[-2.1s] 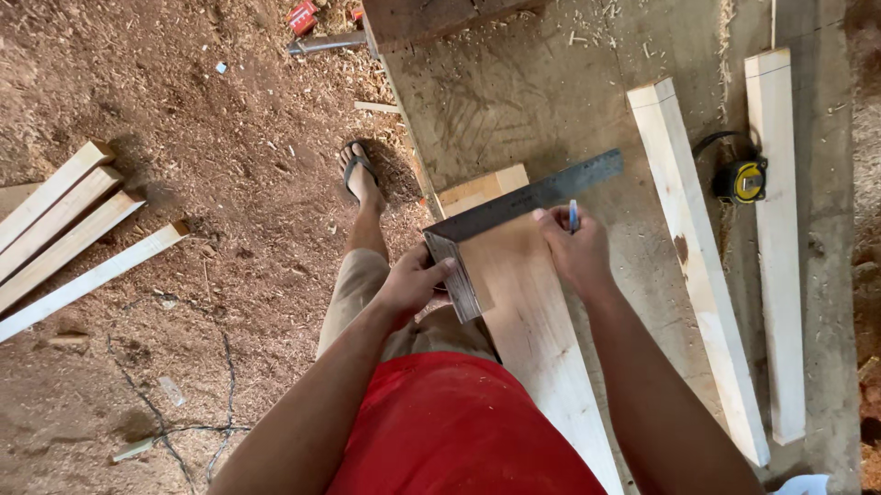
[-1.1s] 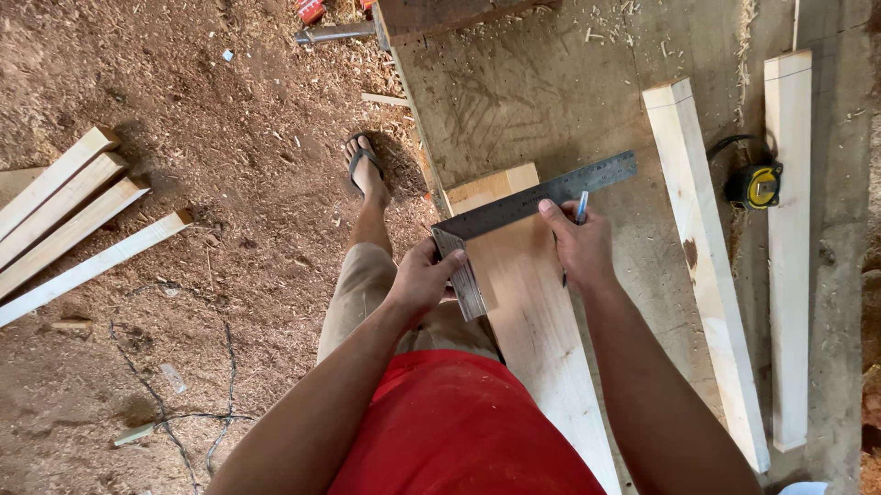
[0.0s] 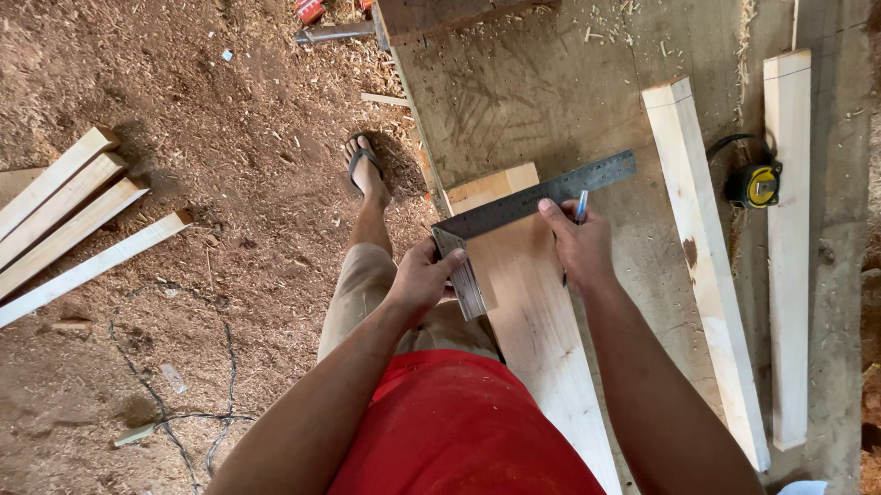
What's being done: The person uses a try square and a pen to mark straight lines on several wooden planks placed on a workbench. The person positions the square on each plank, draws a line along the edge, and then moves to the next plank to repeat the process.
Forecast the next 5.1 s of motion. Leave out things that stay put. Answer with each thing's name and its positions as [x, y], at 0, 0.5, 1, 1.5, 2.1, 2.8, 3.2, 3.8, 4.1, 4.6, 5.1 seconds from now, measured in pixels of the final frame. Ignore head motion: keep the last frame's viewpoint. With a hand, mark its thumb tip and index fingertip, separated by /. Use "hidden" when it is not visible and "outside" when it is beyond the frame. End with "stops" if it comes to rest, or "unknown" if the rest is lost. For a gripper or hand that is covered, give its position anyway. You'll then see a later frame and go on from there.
metal try square: [507, 209] [501, 210] [496, 213] [502, 209] [502, 204] [501, 208] [497, 208] [485, 212] [480, 212] [460, 218] [470, 212]
blue and white pen: [581, 210] [573, 195] [535, 185] [556, 177] [633, 163] [575, 210] [570, 209] [523, 188] [510, 182] [482, 187] [495, 180]
left hand: [460, 251]/[464, 253] [459, 250]/[461, 247] [459, 251]/[460, 248] [457, 250]/[458, 249] [455, 246]/[455, 243] [453, 245]/[454, 245] [450, 247]/[452, 246] [449, 244]/[449, 243] stops
right hand: [547, 205]/[550, 216] [579, 180]/[560, 188] [524, 178]/[515, 193] [550, 164]/[537, 178] [625, 150]/[617, 166] [545, 207]/[544, 220] [541, 207]/[541, 216] [522, 177]/[504, 192] [496, 176]/[494, 191] [475, 181]/[474, 194] [485, 174]/[484, 186]

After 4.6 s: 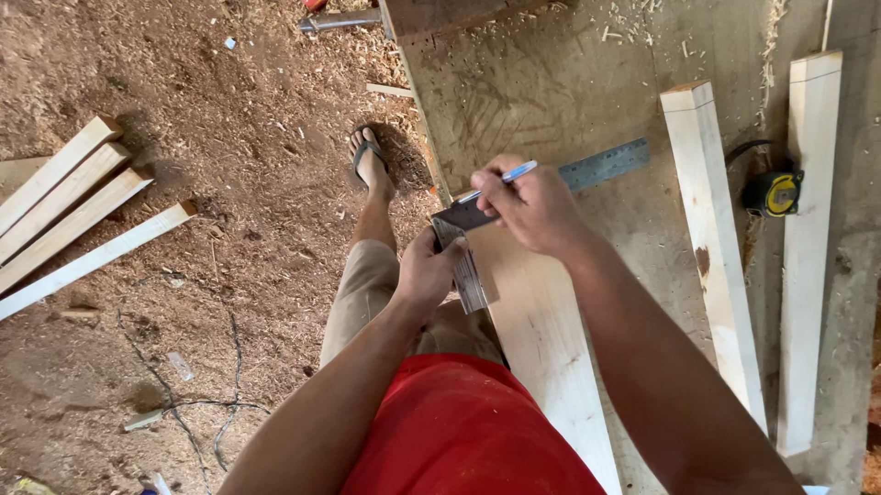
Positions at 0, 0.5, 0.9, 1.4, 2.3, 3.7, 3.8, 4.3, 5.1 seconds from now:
metal try square: [474, 214] [484, 209] [509, 197] [541, 200] [695, 10] [599, 153] [599, 153] hidden hidden
blue and white pen: [497, 182] [510, 175] [619, 139] [621, 309] [570, 425] outside outside outside outside
wide wooden plank: [542, 334] [542, 334] [542, 334] [542, 334] [542, 334] [542, 334] [530, 304] [543, 342] [657, 387]
left hand: [463, 240]/[461, 242] [461, 239]/[461, 238] [455, 238]/[458, 235] [462, 234]/[464, 231] [606, 59]/[600, 22] [489, 347]/[545, 318] [489, 379]/[545, 356] [506, 444]/[584, 446] [610, 438]/[680, 447]
right hand: [489, 176]/[489, 190] [500, 169]/[499, 181] [598, 131]/[595, 144] [615, 298]/[608, 302] [564, 419]/[558, 420] outside outside outside outside

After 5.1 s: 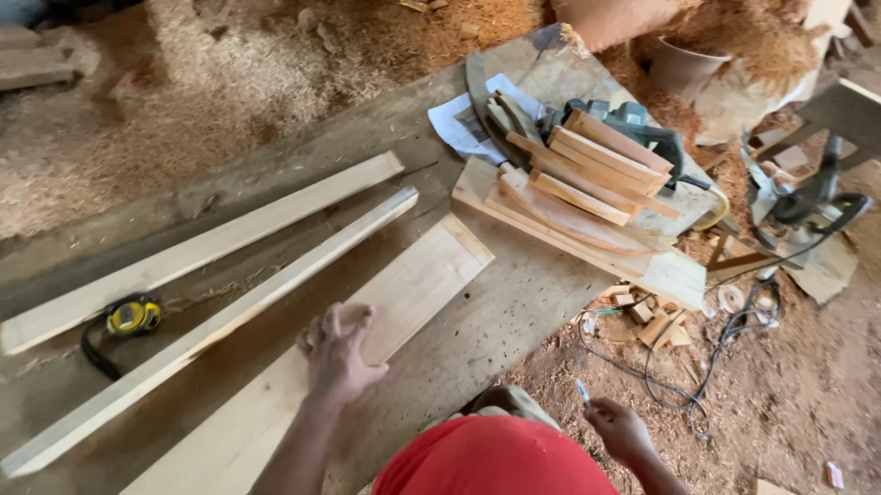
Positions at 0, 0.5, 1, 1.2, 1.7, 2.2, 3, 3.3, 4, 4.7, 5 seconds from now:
blue and white pen: [584, 396] [599, 415] [589, 401] [586, 408] [583, 413] [581, 417] [574, 421] [569, 421] [565, 425] stops
wide wooden plank: [314, 371] [310, 320] stops
narrow wooden plank with a dark knot: [227, 322] [227, 322] [250, 301] [247, 301] [265, 307] [255, 294] stops
left hand: [385, 379]/[370, 310] [362, 341]/[340, 288] [272, 306]/[253, 283] [276, 305]/[255, 287] [297, 316]/[264, 294] [274, 296]/[247, 282] [365, 338]/[338, 302] stops
right hand: [587, 414]/[588, 412] [598, 428]/[601, 428] [590, 415]/[593, 412] [586, 421]/[589, 420] [583, 427]/[586, 424] [581, 429]/[584, 427] [576, 434]/[576, 434] [571, 436]/[570, 436] [567, 438]/[567, 440] stops

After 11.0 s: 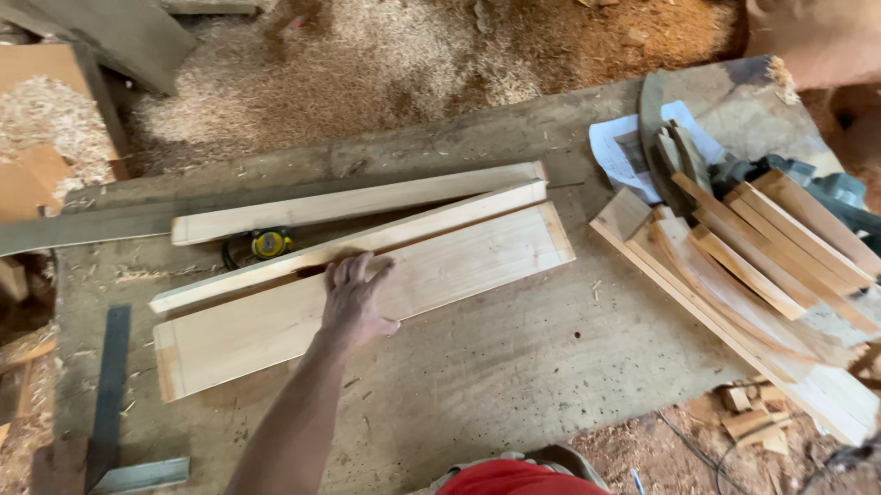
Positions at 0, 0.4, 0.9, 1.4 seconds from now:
blue and white pen: hidden [631, 483] [617, 468] [738, 392]
wide wooden plank: [369, 298] [319, 298] [336, 278] [336, 278]
narrow wooden plank with a dark knot: [351, 246] [313, 241] [339, 231] [339, 231]
left hand: [394, 332]/[390, 262] [376, 313]/[367, 247] [421, 369]/[412, 344] [422, 405]/[411, 387]

